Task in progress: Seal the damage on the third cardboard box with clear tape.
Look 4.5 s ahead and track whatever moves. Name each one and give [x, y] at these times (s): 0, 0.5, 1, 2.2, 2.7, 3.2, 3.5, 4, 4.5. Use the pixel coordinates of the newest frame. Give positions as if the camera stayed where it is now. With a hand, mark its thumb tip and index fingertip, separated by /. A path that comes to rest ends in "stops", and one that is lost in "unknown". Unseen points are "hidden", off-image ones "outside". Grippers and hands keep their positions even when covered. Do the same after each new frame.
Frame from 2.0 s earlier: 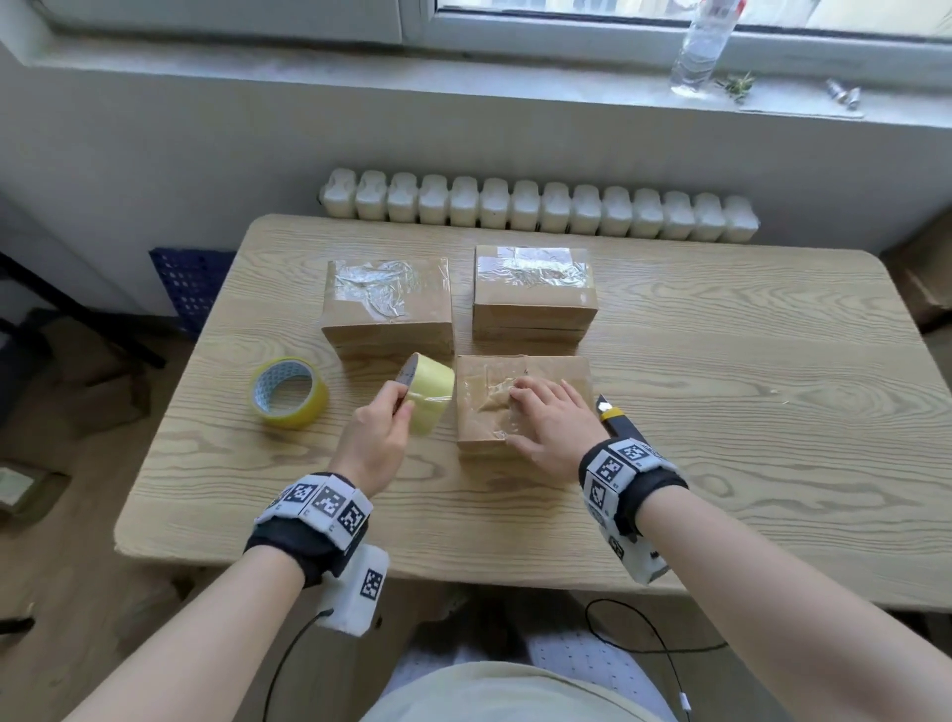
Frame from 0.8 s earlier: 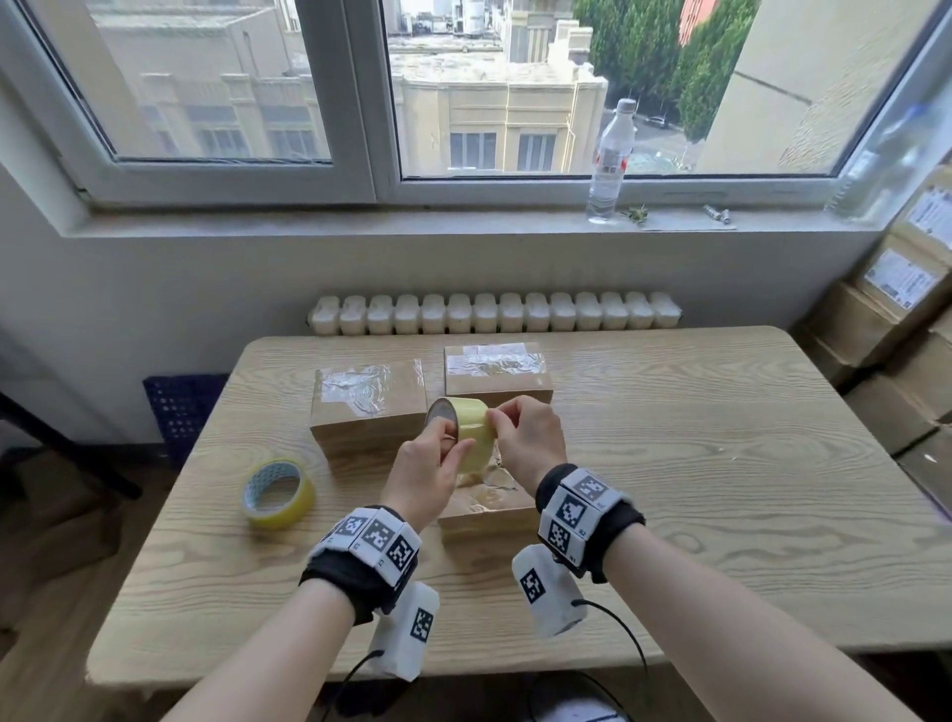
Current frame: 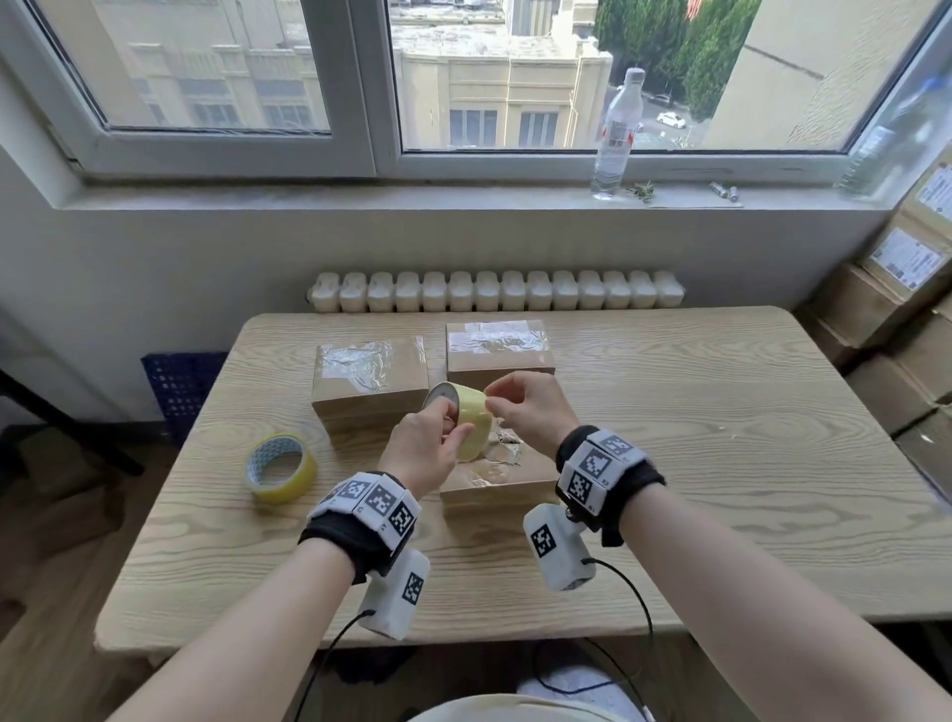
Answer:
pale yellow roll of clear tape: [460, 418] [464, 433] [463, 433] [447, 451] [408, 461] [414, 453] [415, 456] [429, 463] [430, 459]
left hand: [470, 422]/[460, 423] [470, 429]/[465, 429] [466, 435]/[462, 431] [441, 443]/[417, 467] [429, 434]/[397, 454] [446, 433]/[419, 445] [447, 439]/[419, 448] [465, 445]/[447, 447] [462, 436]/[447, 437]
right hand: [480, 403]/[481, 397] [482, 419]/[486, 415] [472, 438]/[485, 426] [494, 402]/[501, 405] [531, 409]/[535, 415] [531, 429]/[537, 437] [531, 431]/[537, 439] [546, 430]/[573, 416] [470, 479]/[466, 435]

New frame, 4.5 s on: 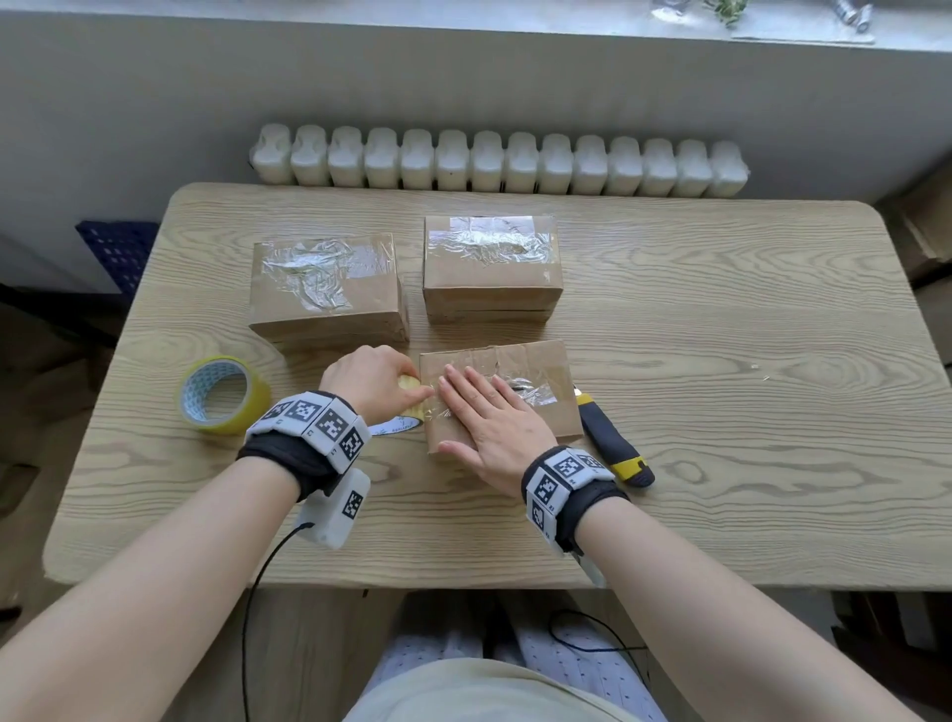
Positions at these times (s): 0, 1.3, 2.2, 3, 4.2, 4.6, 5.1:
pale yellow roll of clear tape: [396, 408] [391, 409] [373, 411] [369, 423] [368, 421] [354, 419] [344, 444]
cardboard box with torn top: [498, 395] [496, 399] [480, 401] stops
yellow and black utility knife: [610, 439] [610, 439] hidden [616, 395] [428, 479] [481, 494] [592, 439]
left hand: [435, 383]/[418, 378] [443, 395]/[421, 390] [413, 392]/[407, 395] [408, 389]/[396, 399] [400, 377]/[396, 383] [384, 373]/[380, 381] [373, 398]/[369, 410]
right hand: [441, 442]/[441, 378] [477, 447]/[476, 380] [567, 388]/[561, 361] [597, 394]/[620, 381] [418, 428]/[425, 450] [467, 453]/[466, 453] [583, 441]/[601, 429]

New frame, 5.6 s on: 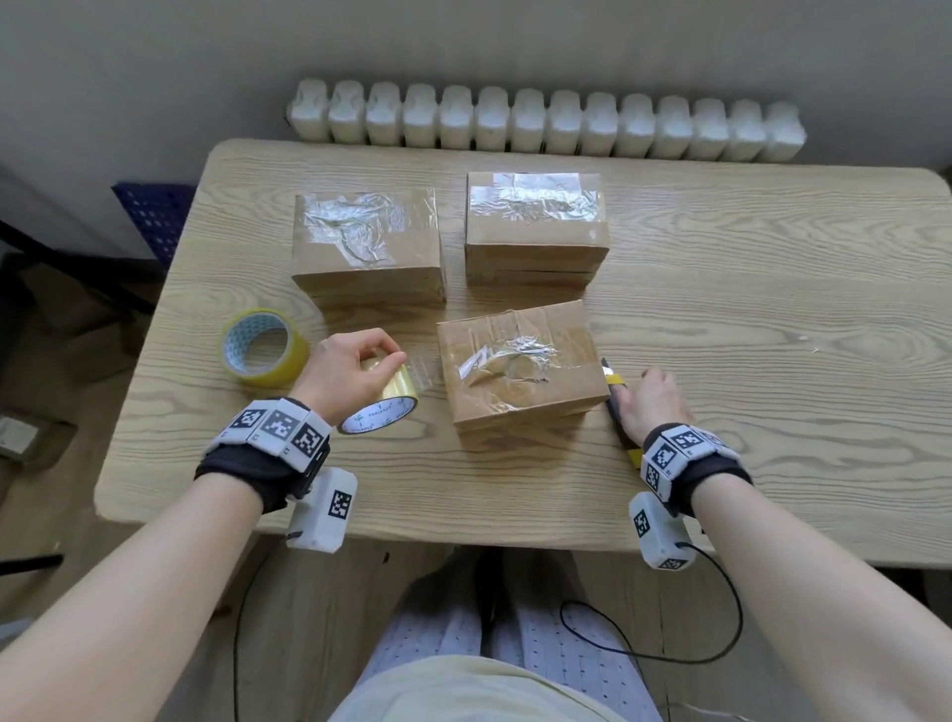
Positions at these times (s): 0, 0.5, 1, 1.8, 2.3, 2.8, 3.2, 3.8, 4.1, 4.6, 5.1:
pale yellow roll of clear tape: [379, 399] [378, 402] [403, 399] [408, 401] [416, 409] [419, 407] [419, 405] [426, 411] [429, 408] stops
yellow and black utility knife: [620, 415] [629, 414] [629, 414] [629, 414] [629, 414] [629, 414] [629, 414] [629, 414] [625, 401] [634, 396] [576, 426]
left hand: [401, 357]/[399, 366] [402, 356]/[401, 367] [420, 367]/[430, 370] [449, 387]/[411, 394] [473, 384]/[452, 380] [474, 385]/[448, 377] [477, 381]/[453, 369] [475, 378]/[462, 380] [477, 377]/[462, 377] [474, 370]/[462, 375] [469, 369]/[461, 374]
right hand: [616, 385]/[645, 381] [461, 416]/[475, 346] [475, 353]/[469, 359] [549, 361]/[549, 368] [546, 369]/[553, 378] [547, 374]/[582, 350] [486, 431]/[493, 355] [576, 414]/[551, 349] [609, 406]/[630, 381] [620, 405]/[644, 389] [556, 387]/[552, 392]

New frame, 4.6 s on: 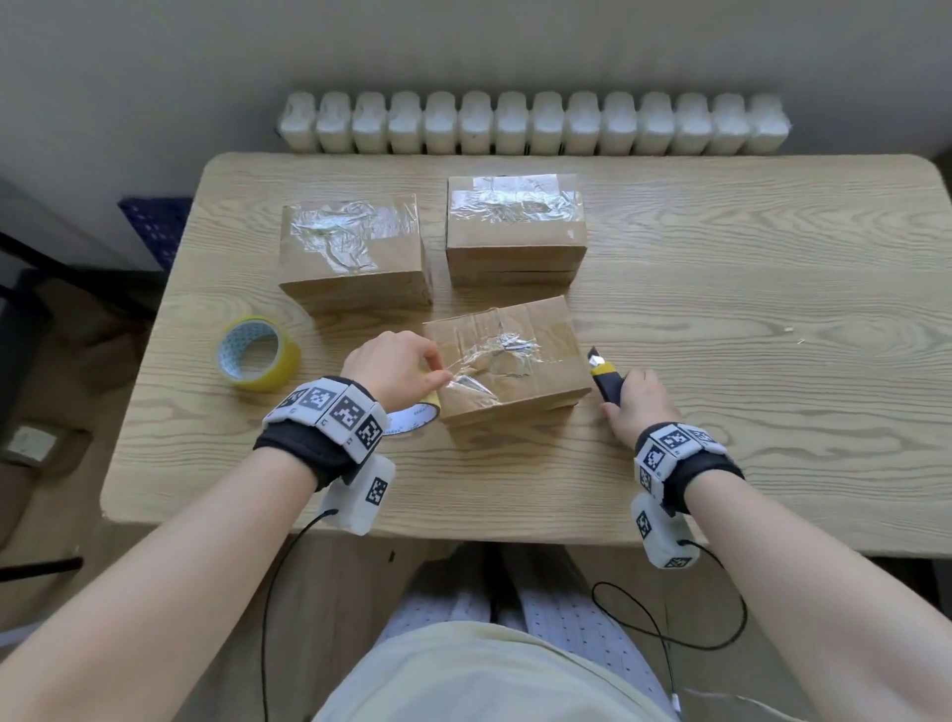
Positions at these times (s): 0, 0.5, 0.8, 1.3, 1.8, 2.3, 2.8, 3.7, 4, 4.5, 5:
pale yellow roll of clear tape: [411, 411] [414, 414] [415, 414] [417, 413] [410, 411] [408, 412] [407, 412] [390, 395] [423, 372] [410, 341] [408, 351]
yellow and black utility knife: [613, 392] [539, 427] [493, 456] [489, 469] [581, 453] [615, 403] [599, 417] [618, 422] stops
left hand: [452, 370]/[442, 376] [448, 370]/[441, 375] [448, 367]/[441, 372] [450, 366]/[442, 370] [443, 369]/[437, 374] [441, 369]/[436, 375] [442, 369]/[437, 376] [429, 359]/[424, 367] [464, 334]/[459, 343] [458, 323]/[410, 334] [452, 317]/[434, 321]
right hand: [603, 401]/[627, 385] [530, 385]/[528, 390] [487, 421]/[485, 428] [481, 424]/[482, 435] [570, 420]/[567, 415] [606, 410]/[624, 402] [597, 415]/[609, 410] [456, 380]/[457, 362] [468, 341]/[469, 344] [518, 296]/[517, 303] [525, 307]/[532, 320]

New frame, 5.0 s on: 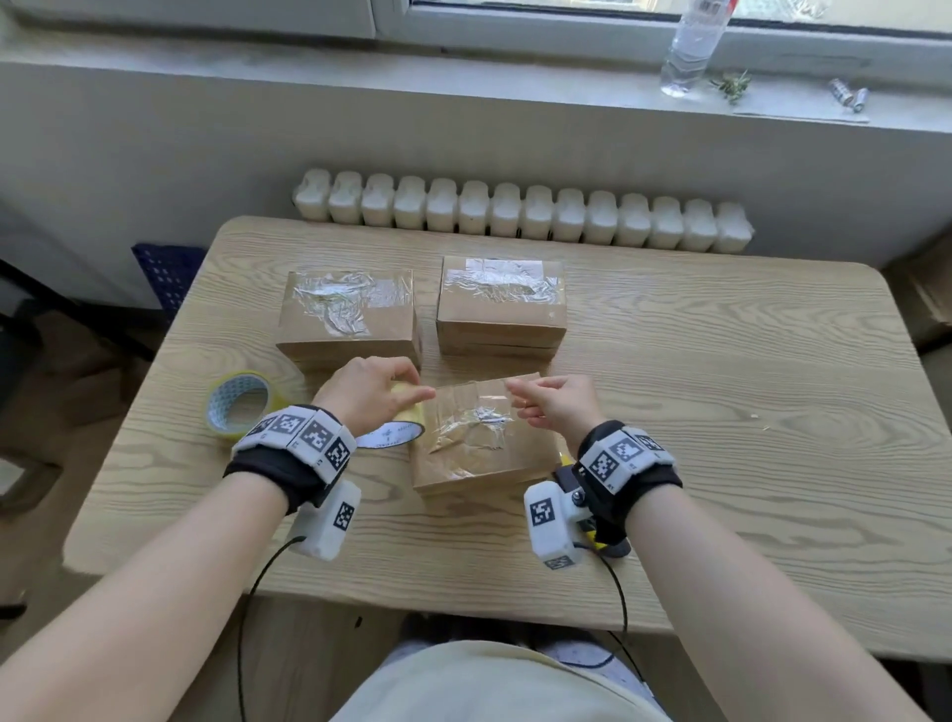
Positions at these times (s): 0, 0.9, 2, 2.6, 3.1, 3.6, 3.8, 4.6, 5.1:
pale yellow roll of clear tape: [391, 418] [376, 387] [418, 393] [387, 406] [389, 416] [397, 423] [400, 420] stops
yellow and black utility knife: [588, 506] [588, 506] [588, 506] [588, 506] [588, 506] [579, 470] [601, 438] [444, 455] [444, 460]
left hand: [436, 389]/[419, 390] [439, 376]/[440, 368] [413, 413]/[410, 357] [414, 410]/[410, 363] [421, 391]/[414, 371] [413, 380]/[416, 385] [413, 385]/[413, 391] stops
right hand: [505, 383]/[512, 395] [510, 377]/[524, 381] [433, 444]/[445, 382] [444, 443]/[454, 381] [575, 458]/[586, 441] [575, 481]/[591, 466] [587, 443]/[603, 436] [446, 442]/[446, 441] [442, 444]/[447, 452]

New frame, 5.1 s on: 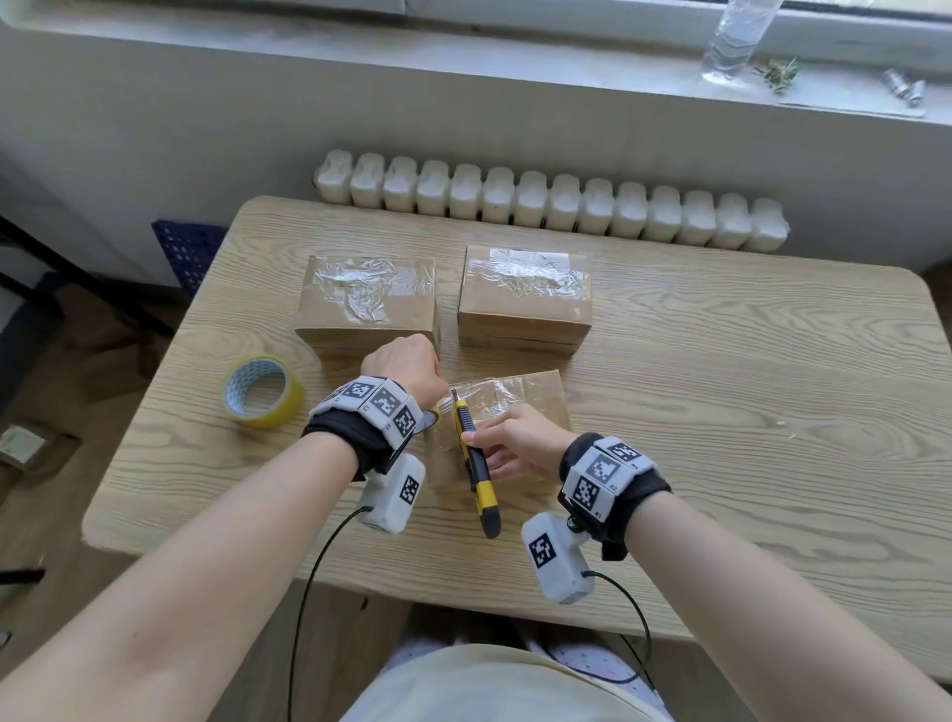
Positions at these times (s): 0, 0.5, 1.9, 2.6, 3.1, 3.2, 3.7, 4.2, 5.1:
pale yellow roll of clear tape: [422, 417] [418, 419] [390, 434] [413, 429] [452, 418] [454, 417] [490, 420] [429, 396] [431, 413]
cardboard box with torn top: [500, 423] [500, 423] [500, 423] [511, 422] [550, 404] [545, 410] stops
yellow and black utility knife: [476, 464] [488, 492] [589, 459] [609, 449] [609, 449] [609, 449] [609, 449] [609, 449] hidden
left hand: [436, 382]/[436, 381] [435, 378]/[434, 382] [408, 413]/[393, 414] [432, 408]/[415, 409] [452, 399]/[463, 390] [465, 392]/[472, 385] [487, 410]/[471, 412] [464, 379]/[430, 385] [458, 396]/[442, 407]
right hand: [461, 439]/[465, 447] [471, 462]/[476, 472] [585, 440]/[615, 425] [467, 436]/[467, 387] [500, 379]/[505, 386] [470, 389]/[481, 393] [519, 380]/[525, 387] [524, 370]/[524, 371] [543, 389]/[544, 403]

